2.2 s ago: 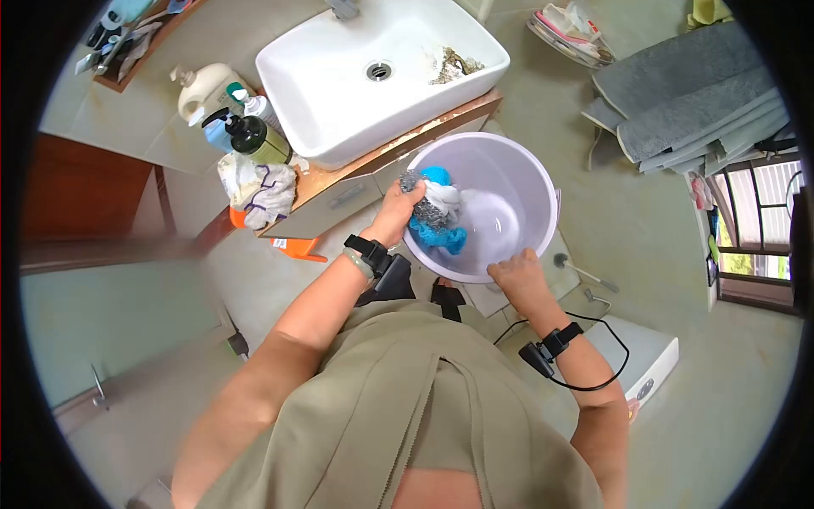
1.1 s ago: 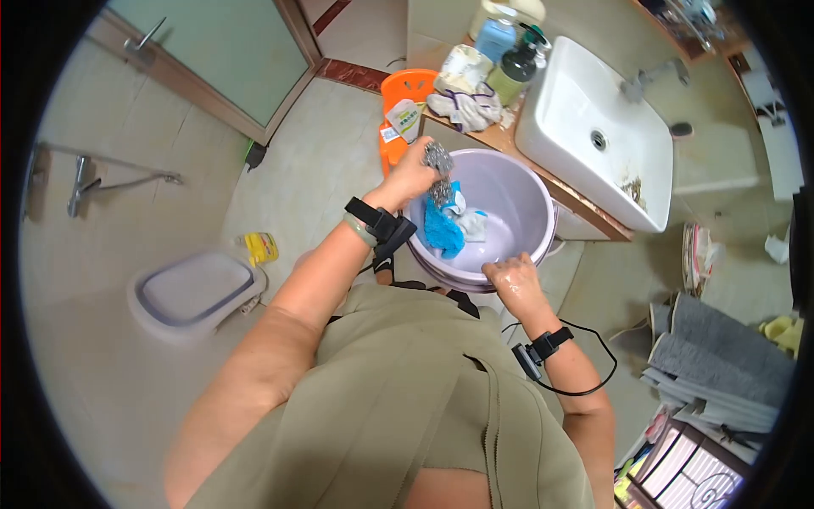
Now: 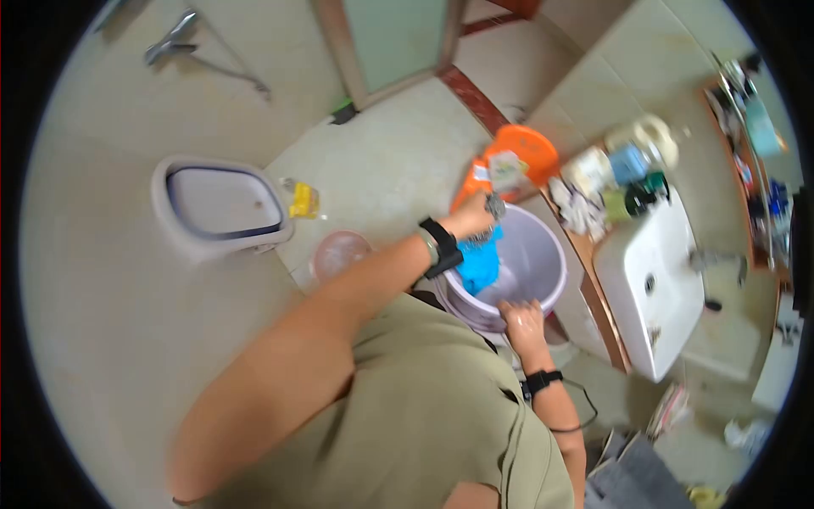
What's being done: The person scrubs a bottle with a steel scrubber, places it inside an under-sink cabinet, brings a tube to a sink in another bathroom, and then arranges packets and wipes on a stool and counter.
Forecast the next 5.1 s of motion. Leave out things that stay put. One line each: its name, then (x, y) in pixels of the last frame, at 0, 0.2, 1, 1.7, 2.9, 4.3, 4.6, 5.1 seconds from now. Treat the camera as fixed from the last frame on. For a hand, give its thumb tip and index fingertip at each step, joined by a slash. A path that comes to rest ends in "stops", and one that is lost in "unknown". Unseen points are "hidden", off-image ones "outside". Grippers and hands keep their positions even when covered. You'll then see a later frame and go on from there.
lavender plastic bucket: (505, 267) (497, 242) (412, 143) (382, 111) (361, 98) stops
steel wool scrubber: (491, 211) (450, 250) (371, 168) (413, 170) stops
blue cloth: (478, 261) (472, 240) (433, 150) stops
clear pump bottle: (286, 185) (286, 185) (286, 185) (286, 185) (286, 185) (292, 147) (290, 143) (278, 151)
metal shower hose: (226, 53) (226, 53) (226, 53) (226, 53) (276, 77) (261, 103) stops
left hand: (492, 215)/(489, 198) (476, 244)/(476, 205) (362, 167)/(359, 169) (339, 115)/(330, 134) (297, 164)/(293, 168) (275, 111)/(281, 119) (272, 104)/(279, 111) (292, 113)/(280, 116)
right hand: (509, 316)/(503, 311) (507, 294)/(501, 294) (437, 168)/(425, 170) (399, 109)/(390, 113) (271, 83)/(267, 77) (302, 121)/(291, 109) (300, 122)/(295, 113) (295, 123)/(289, 112)

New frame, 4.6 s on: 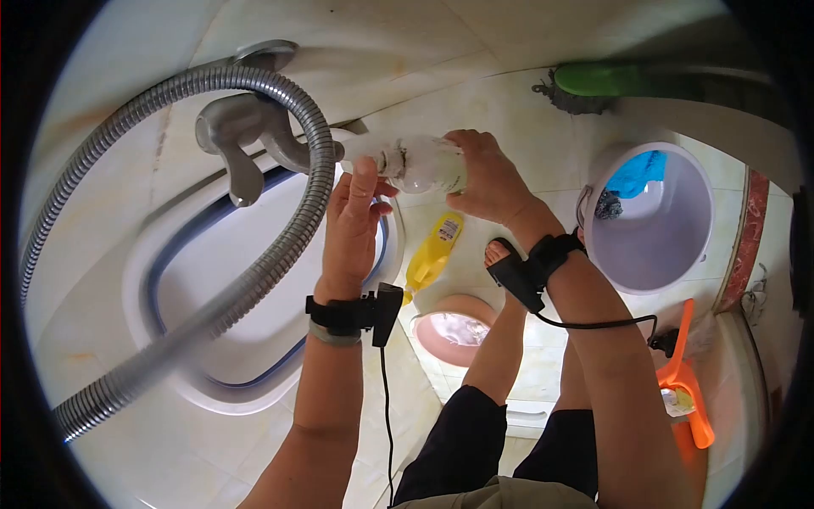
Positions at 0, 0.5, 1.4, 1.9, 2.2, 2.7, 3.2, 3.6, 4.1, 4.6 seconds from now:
steel wool scrubber: (608, 205) (608, 205) (605, 205) (454, 129) (455, 126) (481, 91) (484, 94) (481, 74) (488, 108) (470, 130)
clear pump bottle: (417, 164) (378, 179) (449, 160) (454, 161) (453, 113) (477, 150) (484, 146) (487, 153) (478, 174) (486, 184)
left hand: (355, 162)/(388, 164) (436, 187)/(392, 154) (451, 178)/(415, 147) (440, 180)/(437, 157) (459, 176)/(431, 147) (465, 181)/(428, 157) (466, 203)/(428, 163) (464, 232)/(444, 183) (461, 235)/(402, 191) (435, 193)/(404, 178)
right hand: (456, 191)/(448, 138) (441, 189)/(427, 144) (585, 221)/(594, 190) (410, 165)/(431, 154) (407, 168)/(422, 152) (437, 123)/(452, 117) (399, 152)/(417, 132) (382, 138)/(404, 122) (395, 172)/(424, 155) (385, 207)/(408, 175)

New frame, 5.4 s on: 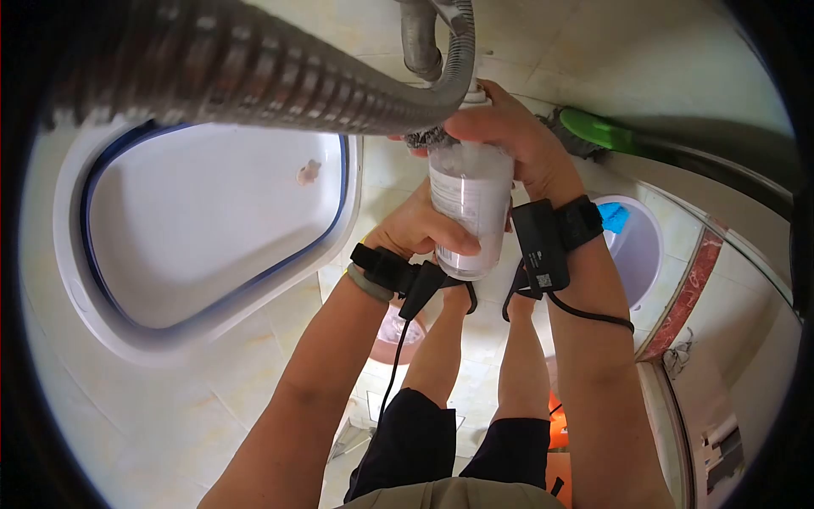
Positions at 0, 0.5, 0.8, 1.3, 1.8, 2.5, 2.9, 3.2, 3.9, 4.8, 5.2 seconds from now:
steel wool scrubber: (430, 136) (488, 67) (415, 86) (445, 82) (474, 78) (479, 82) (486, 104) (486, 95) (491, 123) (641, 259) (596, 275)
clear pump bottle: (469, 197) (453, 153) (459, 179) (433, 149) (447, 146) (460, 184) (445, 155) (452, 152) (457, 180) (418, 215) (412, 122)
left hand: (472, 246)/(501, 184) (480, 152)/(439, 121) (476, 197)/(470, 154) (456, 162)/(419, 128) (478, 191)/(463, 148) (473, 225)/(483, 170) (471, 185)/(430, 134) (485, 182)/(446, 134) (479, 220)/(450, 160) (432, 241)/(422, 181) (384, 123)/(390, 106)
right hand: (447, 122)/(431, 103) (438, 72)/(482, 68) (435, 82)/(433, 85) (422, 70)/(467, 72) (425, 81)/(423, 88) (442, 107)/(426, 101) (442, 105)/(460, 107) (445, 97)/(458, 97) (498, 98)/(489, 116) (650, 245)/(644, 252) (493, 211)/(496, 134)

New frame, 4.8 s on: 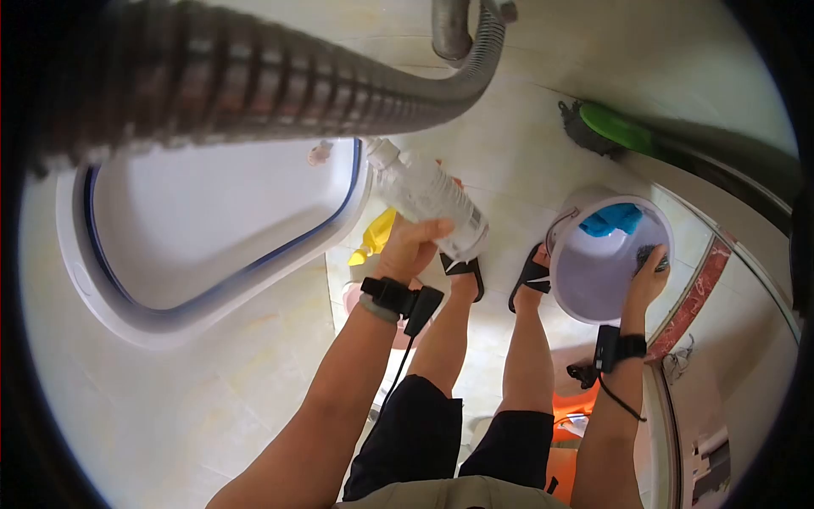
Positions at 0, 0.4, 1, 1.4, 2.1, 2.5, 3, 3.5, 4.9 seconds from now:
steel wool scrubber: (650, 258) (608, 273) stops
clear pump bottle: (432, 201) (432, 107) (447, 105) (388, 151) (151, 394) (160, 447) outside (213, 492) (335, 251)
metal shower hose: (343, 97) (343, 97) (343, 97) hidden outside stops
left hand: (447, 228)/(438, 166) (403, 106)/(409, 89) (447, 119)/(447, 85) (428, 159)/(391, 122) (191, 447)/(110, 324) (177, 489)/(106, 397) outside/(179, 506) (208, 496)/(204, 483) (344, 251)/(308, 233)
right hand: (660, 245)/(653, 252) (509, 201)/(518, 124) (483, 154)/(470, 121) (517, 114)/(517, 29) (599, 162)/(613, 111) unknown

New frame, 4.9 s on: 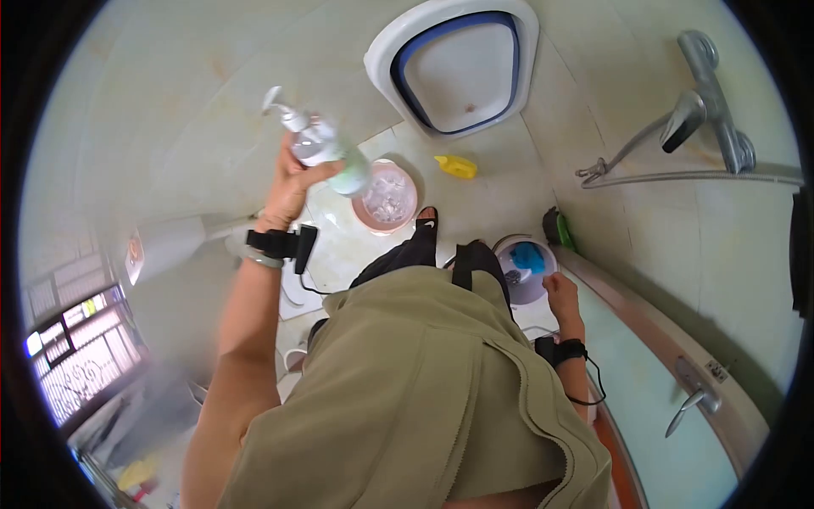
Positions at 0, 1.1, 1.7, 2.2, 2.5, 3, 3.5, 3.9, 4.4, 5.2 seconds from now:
clear pump bottle: (328, 155) (362, 417) (286, 457) (267, 416) (256, 406) (253, 384) (272, 375) (302, 370) (334, 371) hidden
beige cabinet door: hidden hidden (347, 379) (347, 379) (347, 379) (332, 381) (327, 379) (328, 373) (328, 374) (342, 372)
left hand: (340, 164)/(319, 120) (402, 407)/(414, 400) (299, 456)/(321, 455) (265, 403)/(294, 411) (271, 407)/(291, 405) (317, 389)/(323, 385) (308, 380)/(314, 378) (317, 361)/(318, 357) (319, 365)/(326, 362) (320, 354)/(327, 355)
right hand: (546, 279)/(548, 283) (358, 361)/(403, 376) (275, 418)/(297, 414) (271, 385)/(288, 402) (260, 382)/(272, 393) (250, 371)/(260, 384) (268, 363)/(277, 376) (302, 355)/(308, 368) (339, 357)/(339, 370) (337, 290)/(337, 291)

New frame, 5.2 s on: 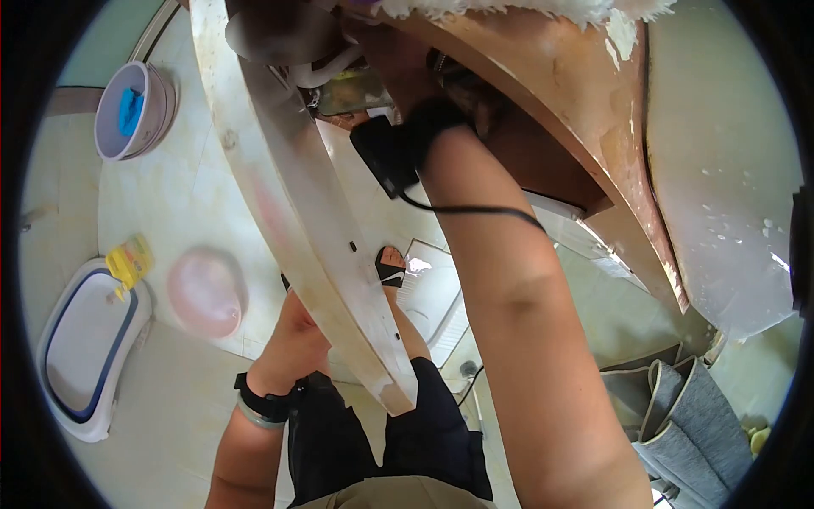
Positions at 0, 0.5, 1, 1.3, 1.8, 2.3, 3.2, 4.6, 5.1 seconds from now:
yellow detergent bottle: (128, 262) (128, 262) (128, 262) (128, 262) (128, 262) (128, 262) (128, 262) (140, 266) (134, 381)
beige cabinet door: (305, 204) (289, 208) (287, 206) (275, 208) (282, 211) (400, 153) (360, 198) stops
yellow-green translucent bottle: (350, 94) (350, 94) (359, 85) (373, 75) (368, 60) hidden hidden hidden hidden
left hand: (353, 319)/(356, 278) (349, 323)/(342, 288) (359, 342)/(346, 288) (344, 337)/(338, 291) (347, 314)/(348, 282) (470, 255)/(462, 243) (184, 425)/(191, 421) (220, 435)/(224, 430) (135, 436)/(137, 425)
right hand: (390, 252)/(392, 250) (402, 91)/(432, 79) (370, 69)/(384, 77) (340, 91)/(392, 79) (379, 116)/(425, 79) (463, 374)/(463, 355) (213, 399)/(221, 396) (122, 287)/(132, 268) (127, 454)/(154, 427)

